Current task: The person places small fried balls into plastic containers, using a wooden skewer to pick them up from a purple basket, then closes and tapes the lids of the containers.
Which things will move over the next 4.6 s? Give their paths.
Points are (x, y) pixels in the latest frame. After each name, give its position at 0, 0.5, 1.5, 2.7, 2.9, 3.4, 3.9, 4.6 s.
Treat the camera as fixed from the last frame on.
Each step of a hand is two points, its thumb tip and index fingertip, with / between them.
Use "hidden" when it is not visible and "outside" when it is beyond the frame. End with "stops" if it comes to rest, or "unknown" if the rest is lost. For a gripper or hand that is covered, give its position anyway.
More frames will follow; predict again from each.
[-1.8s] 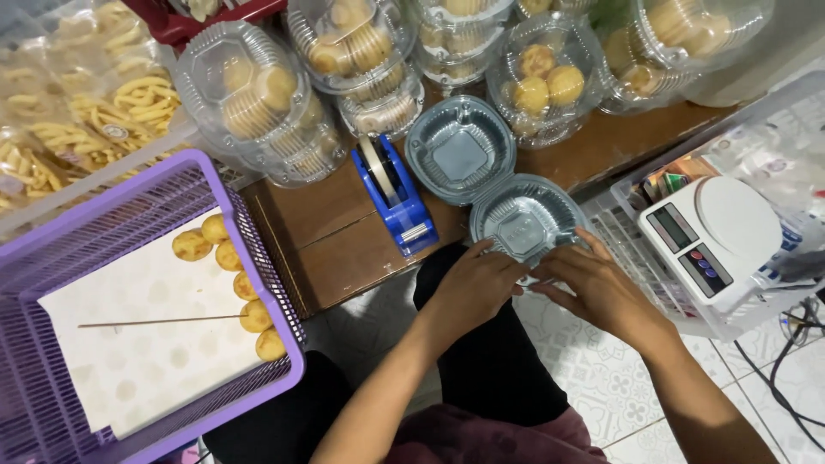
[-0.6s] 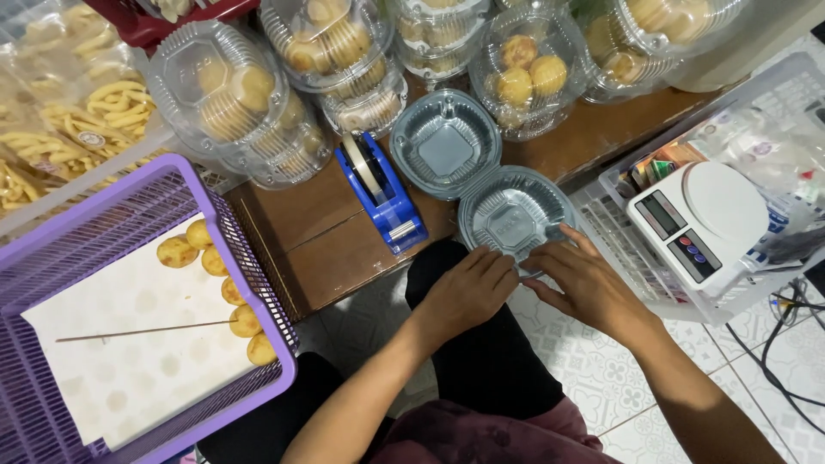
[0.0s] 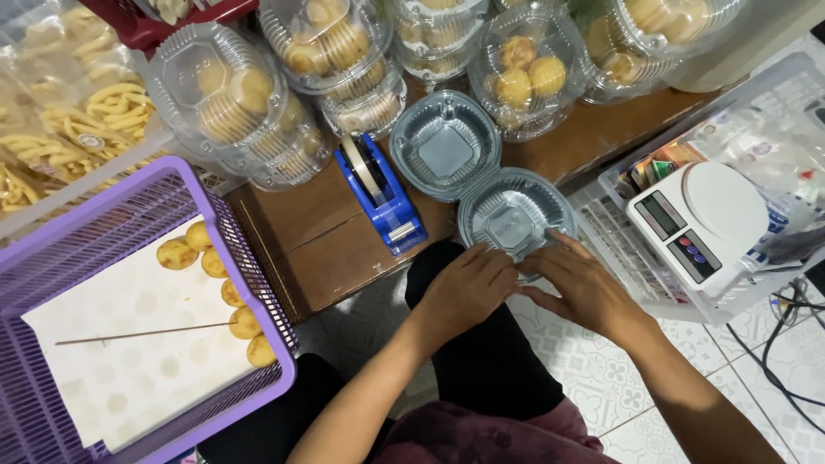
clear plastic clamshell container: (480, 180) (479, 181) (484, 181) (468, 150) (463, 148) (445, 136) (418, 142) (417, 341)
left hand: (520, 278)/(512, 274) (510, 275)/(507, 276) (509, 256)/(510, 254) (439, 163)/(455, 184) (428, 162)/(445, 180) (377, 133)/(401, 163) (305, 181)/(340, 194) outside
right hand: (518, 288)/(516, 272) (520, 283)/(519, 277) (529, 256)/(530, 254) (473, 236)/(474, 199) (476, 235)/(471, 199) (479, 232)/(468, 197) (492, 205)/(480, 191) (455, 235)/(448, 200)

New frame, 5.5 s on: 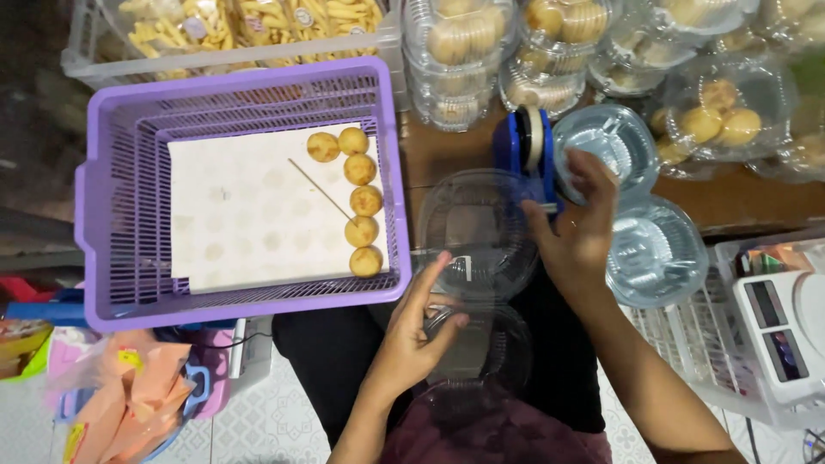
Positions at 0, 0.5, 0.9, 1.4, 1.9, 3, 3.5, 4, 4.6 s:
clear plastic clamshell container: (474, 294) (446, 290) (423, 302) (318, 331) (284, 307) (275, 308) (268, 306) (290, 301) (313, 294)
wooden skewer: (321, 191) (321, 191) (321, 191) (321, 191) (318, 187) (350, 190) (355, 150) (329, 148) (318, 190)
golden fried ball: (361, 231) (361, 231) (361, 231) (361, 231) (361, 231) (343, 230) (317, 214) (254, 225) (257, 261)
small white paper scrap: (462, 267) (431, 268) (452, 263) hidden hidden hidden hidden hidden hidden
left hand: (464, 318)/(445, 257) (435, 320)/(380, 254) (407, 332)/(341, 263) (303, 357)/(208, 302) (250, 335)/(205, 300) (236, 336)/(184, 311) (235, 336)/(175, 315) (261, 322)/(213, 296) (230, 285)/(261, 257)
right hand: (523, 206)/(563, 166) (426, 263)/(435, 251) (452, 247)/(452, 241) (434, 245)/(423, 234) (322, 214)/(329, 212) (335, 193)/(349, 203) (340, 168)/(335, 174) (300, 162)/(296, 173) (291, 204)/(283, 215)

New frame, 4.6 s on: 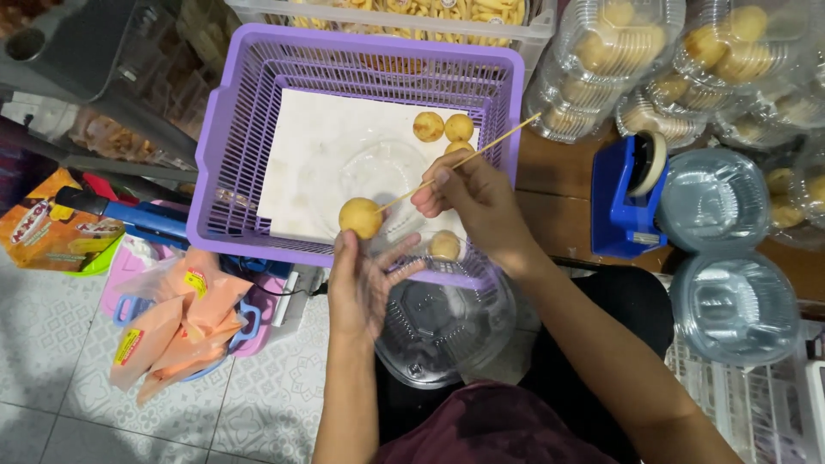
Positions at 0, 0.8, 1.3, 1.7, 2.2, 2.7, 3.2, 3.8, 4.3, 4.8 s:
clear plastic clamshell container: (412, 262) (415, 264) (415, 264) (414, 264) (414, 263) (395, 263) (373, 265) (371, 265) (360, 265) (386, 267)
wooden skewer: (459, 162) (392, 153) (397, 148) (386, 142) (395, 141) (475, 127) (473, 200) (462, 209) (488, 156) (482, 113)
golden fried ball: (361, 218) (400, 208) (388, 201) (396, 206) (402, 208) (377, 213) (348, 221) (349, 222) (338, 223) (374, 221)
golden fried ball: (445, 246) (445, 246) (445, 246) (445, 246) (445, 246) (445, 246) (445, 246) (444, 244) (426, 227) (371, 169)
left hand: (347, 232)/(368, 214) (353, 234)/(367, 215) (354, 233)/(368, 213) (363, 232)/(371, 212) (365, 231)/(372, 211) (345, 232)/(353, 212) (314, 246)/(327, 214) (314, 249)/(327, 217) (304, 251)/(315, 220) (337, 249)/(348, 216)
right hand: (438, 168)/(423, 178) (387, 177)/(404, 185) (385, 173)/(406, 181) (387, 171)/(404, 176) (389, 174)/(413, 168) (487, 103)/(481, 119) (459, 216)/(472, 218) (450, 228)/(463, 233) (470, 170)/(464, 177) (465, 115)/(448, 122)

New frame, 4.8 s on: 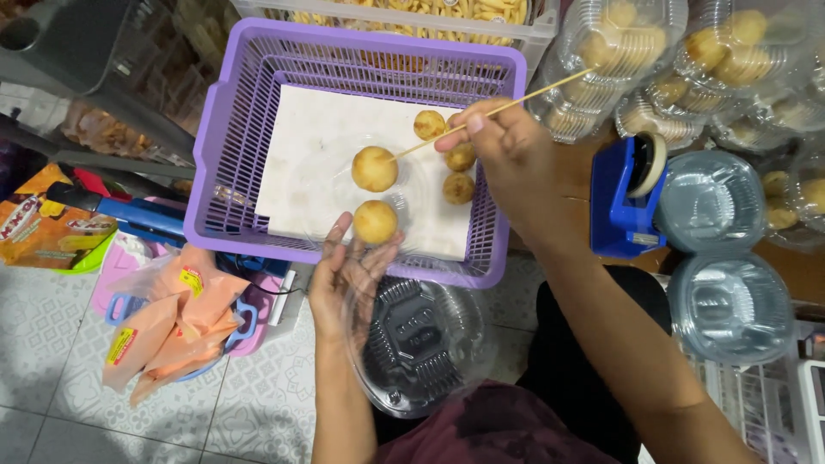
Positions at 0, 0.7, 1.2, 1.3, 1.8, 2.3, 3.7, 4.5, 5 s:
wooden skewer: (490, 113) (509, 119) (511, 127) (501, 135) (479, 162) (500, 134) (482, 123) (482, 119) (465, 163)
golden fried ball: (375, 222) (371, 226) (363, 224) (364, 225) (364, 225) (360, 225) (358, 227) (344, 231) (361, 229)
golden fried ball: (374, 169) (394, 181) (321, 202) (324, 202) (344, 190) (338, 191) (343, 193) (323, 197) (343, 193)
golden fried ball: (458, 188) (458, 188) (458, 188) (458, 188) (456, 188) (432, 189) (381, 184) (363, 195) (384, 194)
left hand: (340, 249)/(350, 216) (337, 253)/(347, 219) (332, 251)/(340, 220) (332, 250)/(341, 221) (331, 251)/(340, 219) (329, 252)/(336, 219) (342, 248)/(362, 213) (331, 255)/(335, 233) (347, 249)/(353, 228)
right hand: (473, 116)/(454, 123) (505, 111)/(488, 119) (496, 132)/(503, 152) (486, 143)/(500, 164) (466, 163)/(476, 175) (483, 138)/(477, 147) (455, 133)/(442, 152) (472, 115)/(483, 133) (480, 134)/(498, 112)

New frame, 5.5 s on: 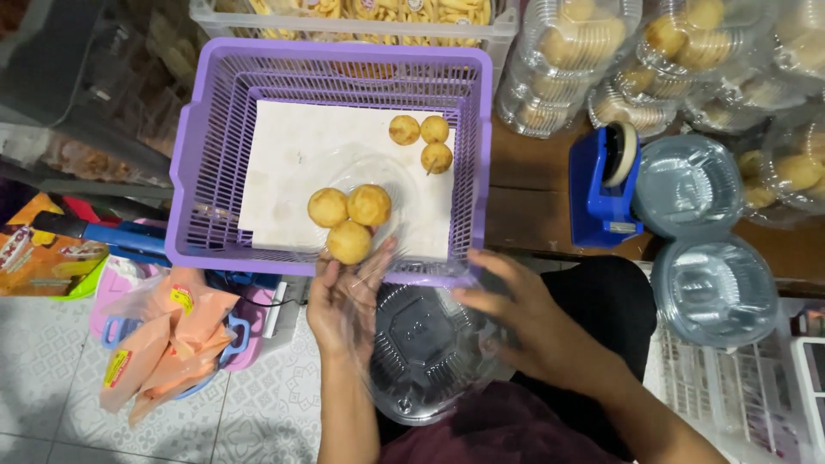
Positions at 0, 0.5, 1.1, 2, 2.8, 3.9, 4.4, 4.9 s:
clear plastic clamshell container: (391, 273) (422, 330) (520, 324) (554, 321) (542, 277) (523, 226) (521, 220) (520, 217)
golden fried ball: (349, 242) (378, 301) (496, 337) (531, 336) (534, 293) (532, 235) (528, 231) (527, 230)
golden fried ball: (327, 208) (359, 259) (499, 291) (545, 294) (518, 268) (501, 222) (499, 216) (500, 213)
golden fried ball: (369, 205) (403, 265) (539, 326) (575, 335) (554, 266) (522, 204) (521, 200) (524, 197)
left hand: (340, 266)/(343, 250) (364, 325)/(359, 293) (445, 332)/(483, 316) (485, 319)/(510, 304) (486, 279)/(497, 296) (507, 261)/(503, 270) (499, 244)/(502, 260) (499, 243)/(500, 253)
right hand: (476, 343)/(456, 296) (514, 421)/(501, 379) (617, 315)/(599, 328) (624, 294)/(617, 273) (593, 301)/(591, 289) (522, 266)/(516, 264) (553, 242)/(547, 245) (560, 235)/(550, 242)

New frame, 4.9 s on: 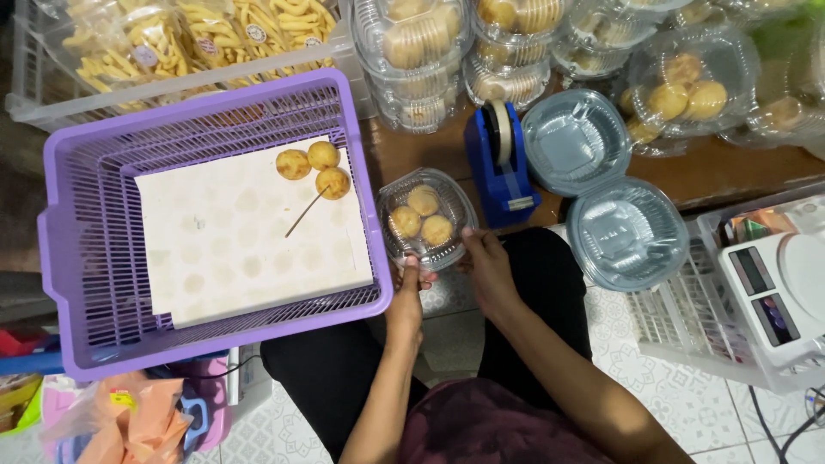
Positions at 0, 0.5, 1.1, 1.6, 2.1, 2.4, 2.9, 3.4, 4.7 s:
left hand: (411, 252)/(417, 261) (406, 254)/(421, 261) (404, 248)/(422, 262) (402, 248)/(428, 272) stops
right hand: (466, 228)/(463, 235) (464, 229)/(460, 238) (463, 227)/(461, 235) (464, 231)/(459, 235) (465, 233)/(459, 235) (463, 234)/(461, 235) (461, 235)/(460, 236) (465, 224)/(462, 233) (542, 192)/(537, 192)

